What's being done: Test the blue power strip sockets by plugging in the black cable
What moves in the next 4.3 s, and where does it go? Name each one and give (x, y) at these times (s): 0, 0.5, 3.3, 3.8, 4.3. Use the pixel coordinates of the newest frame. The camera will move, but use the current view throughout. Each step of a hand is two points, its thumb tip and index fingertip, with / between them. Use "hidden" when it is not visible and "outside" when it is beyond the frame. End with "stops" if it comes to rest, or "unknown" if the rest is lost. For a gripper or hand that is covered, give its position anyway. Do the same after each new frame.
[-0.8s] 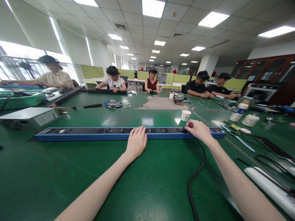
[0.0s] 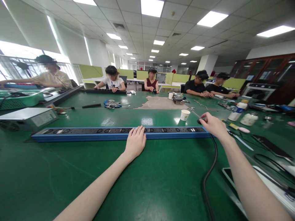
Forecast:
black power cable with plug: (214, 164) (222, 167) hidden hidden (196, 153)
right hand: (201, 119)/(204, 118) (203, 126)/(205, 127) unknown

